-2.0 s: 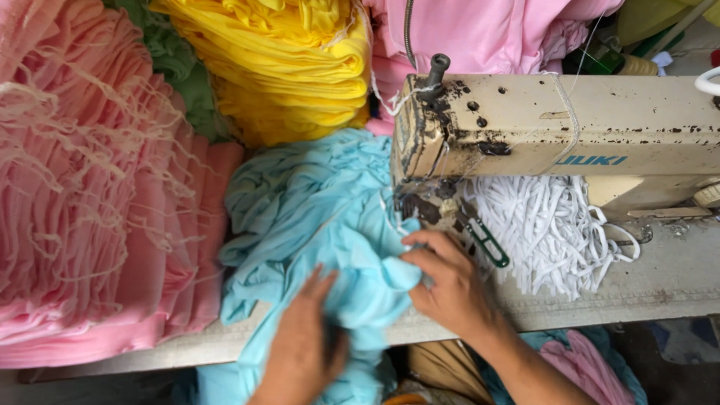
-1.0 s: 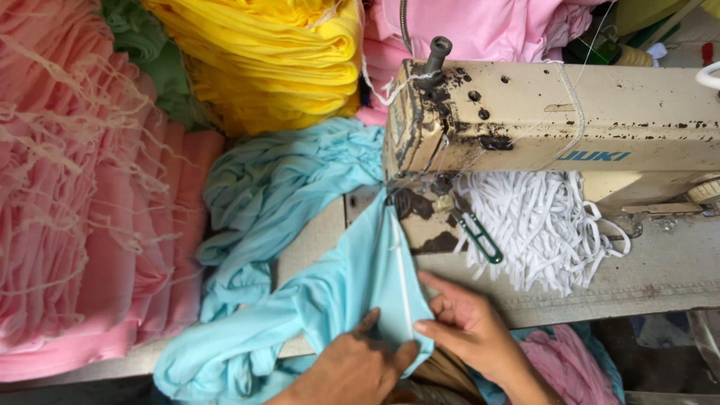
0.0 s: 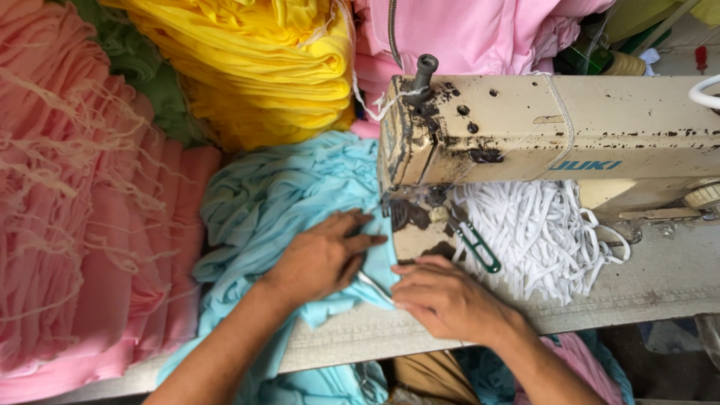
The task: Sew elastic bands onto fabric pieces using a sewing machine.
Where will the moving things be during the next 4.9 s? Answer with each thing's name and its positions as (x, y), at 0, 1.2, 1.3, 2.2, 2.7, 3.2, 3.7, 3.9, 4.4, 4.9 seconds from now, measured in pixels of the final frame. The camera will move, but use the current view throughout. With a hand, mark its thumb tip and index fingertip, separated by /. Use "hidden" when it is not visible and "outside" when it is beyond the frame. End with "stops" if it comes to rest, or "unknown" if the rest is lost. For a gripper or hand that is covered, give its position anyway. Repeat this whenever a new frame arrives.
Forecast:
light blue fabric piece: (309, 298) (313, 286) (319, 299) (295, 278) (327, 255) (321, 305) (305, 288) (316, 270) (299, 297) (293, 267)
white elastic band: (375, 287) (389, 276) (393, 290) (373, 266) (362, 252) (366, 258) (369, 263) (358, 257) (366, 282) (375, 310)
left hand: (362, 255)/(384, 237) (389, 361)/(381, 362) (409, 401)/(406, 362) (373, 286)/(392, 262) (336, 262)/(341, 244) (367, 261)/(369, 245) (370, 321)/(358, 328) (337, 297)/(323, 310) (403, 370)/(391, 346) (371, 282)/(391, 263)
right hand: (400, 309)/(392, 302) (417, 336)/(420, 359) (404, 340)/(404, 314) (401, 317)/(394, 317) (386, 255)/(376, 249) (381, 349)/(380, 350) (399, 344)/(399, 292) (395, 346)/(398, 292) (404, 349)/(403, 352) (399, 323)/(387, 323)

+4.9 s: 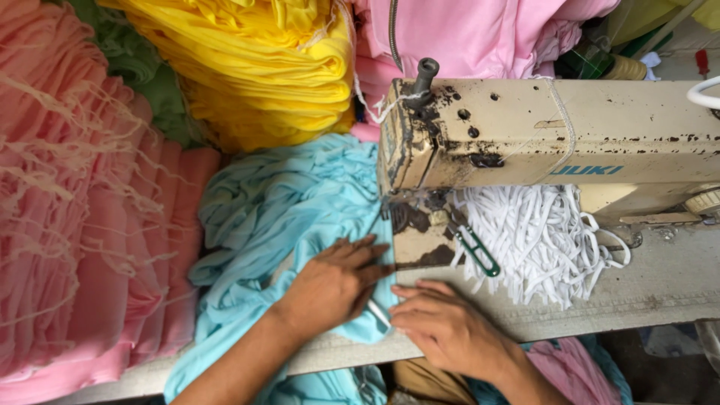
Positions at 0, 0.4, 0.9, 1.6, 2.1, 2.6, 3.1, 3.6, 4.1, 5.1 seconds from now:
light blue fabric piece: (298, 270) (340, 255) (347, 228) (305, 297) (296, 279) (327, 261) (320, 294) (345, 305) (301, 280) (273, 224)
white elastic band: (379, 313) (365, 247) hidden hidden hidden hidden hidden hidden hidden hidden
left hand: (376, 285)/(396, 266) (346, 243)/(358, 235) (388, 270)/(363, 279) (411, 354)/(372, 347) (370, 280)/(391, 250) (350, 309)/(345, 307) (378, 291)/(401, 271) (361, 265)/(392, 235) (381, 291)/(393, 263) (316, 391)/(303, 372)
right hand: (404, 326)/(392, 326) (395, 250)/(381, 247) (365, 355)/(398, 354) (402, 364)/(406, 362) (398, 316)/(394, 314) (394, 285)/(377, 260) (410, 396)/(407, 390) (398, 330)/(396, 330) (393, 318)/(390, 314) (340, 376)/(341, 358)

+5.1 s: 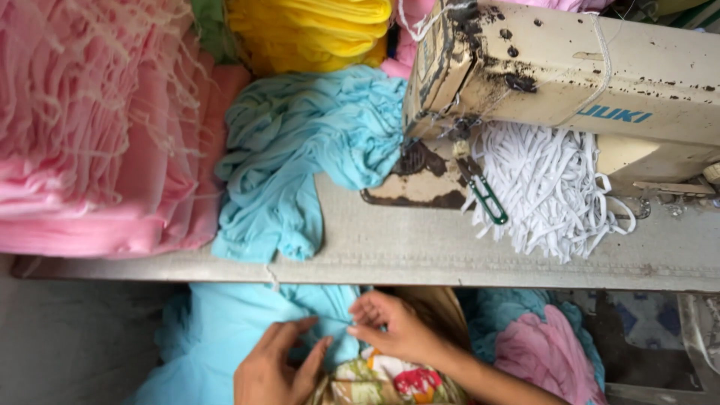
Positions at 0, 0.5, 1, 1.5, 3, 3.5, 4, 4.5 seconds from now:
light blue fabric piece: (281, 321) (267, 327) outside (413, 280) (415, 293) stops
white elastic band: hidden hidden hidden hidden (388, 287) (354, 247) (379, 354) (383, 357)
left hand: (329, 339)/(317, 321) (190, 323)/(211, 311) outside/(368, 364) (392, 195)/(398, 191) (273, 306)/(289, 294) (193, 261)/(200, 246) (382, 312)/(386, 266) (393, 308)/(405, 272)
right hand: (350, 330)/(352, 315) (345, 334)/(339, 314) outside (451, 197)/(462, 200) (490, 287)/(486, 284) (507, 261)/(503, 249) (408, 317)/(401, 309) (398, 313)/(403, 304)

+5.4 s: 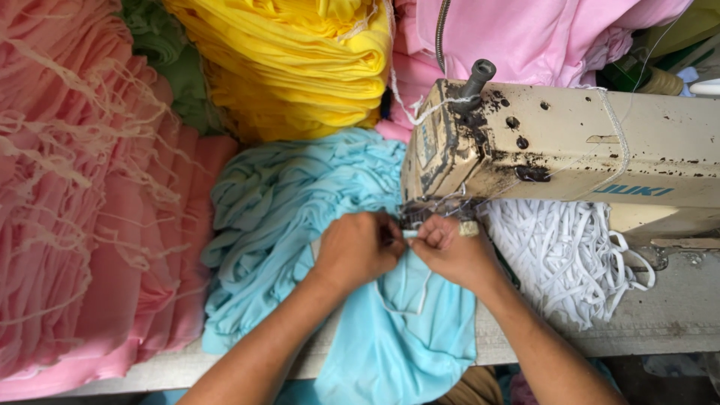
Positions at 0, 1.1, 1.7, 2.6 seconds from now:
light blue fabric piece: (399, 321) (394, 330) (408, 331) (359, 319)
white elastic band: (405, 309) (410, 287) (410, 275) (410, 255)
left hand: (403, 246)/(398, 236) (382, 238)/(391, 241) (440, 261)/(413, 217) (397, 261)/(401, 247)
right hand: (413, 247)/(419, 242) (434, 252)/(413, 245) (673, 249)/(669, 242) (500, 255)/(498, 240)

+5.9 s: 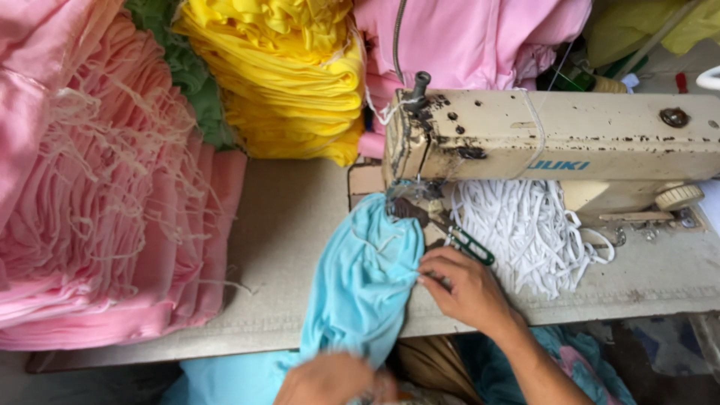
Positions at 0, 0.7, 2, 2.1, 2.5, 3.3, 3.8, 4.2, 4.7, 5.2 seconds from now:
light blue fabric piece: (360, 281) (315, 266) (320, 256) (304, 254) (320, 270) (318, 278) (318, 252) (329, 229) (311, 254) (322, 282)
white elastic band: (377, 245) (377, 245) (377, 245) (377, 245) (403, 263) (389, 232) (378, 224) (360, 210) (379, 236) (399, 263)
left hand: outside/(385, 356) (398, 246)/(401, 229) (371, 326)/(415, 323) (384, 267)/(403, 257) (408, 345)/(411, 329) (393, 296)/(408, 278) (371, 228)/(385, 219) (361, 273)/(358, 259) (416, 263)/(423, 244) (404, 351)/(401, 336)
right hand: (422, 277)/(418, 272) (423, 290)/(425, 277) (436, 286)/(437, 257) (401, 334)/(400, 300) (426, 319)/(421, 337) (411, 342)/(403, 337) (404, 265)/(395, 264) (393, 280)/(389, 249) (390, 315)/(411, 290) (422, 315)/(422, 333)

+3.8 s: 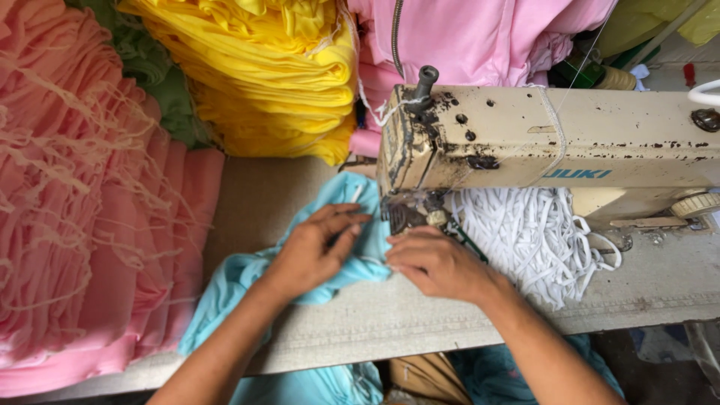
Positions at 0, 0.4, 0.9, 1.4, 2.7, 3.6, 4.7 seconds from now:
light blue fabric piece: (298, 259) (309, 235) (288, 265) (301, 294) (302, 246) (316, 300) (303, 261)
white elastic band: (362, 231) (341, 218) (361, 246) (384, 277) (371, 244) (394, 286) (381, 283)
left hand: (356, 231)/(371, 221) (345, 283)/(342, 266) (404, 271)/(411, 250) (391, 365)/(388, 347) (353, 234)/(363, 229) (395, 382)/(392, 359) (367, 269)/(383, 254)
right hand: (392, 267)/(383, 267) (380, 284)/(376, 251) (377, 323)/(399, 296) (411, 322)/(411, 341) (394, 252)/(383, 250) (407, 332)/(406, 325) (399, 287)/(389, 285)

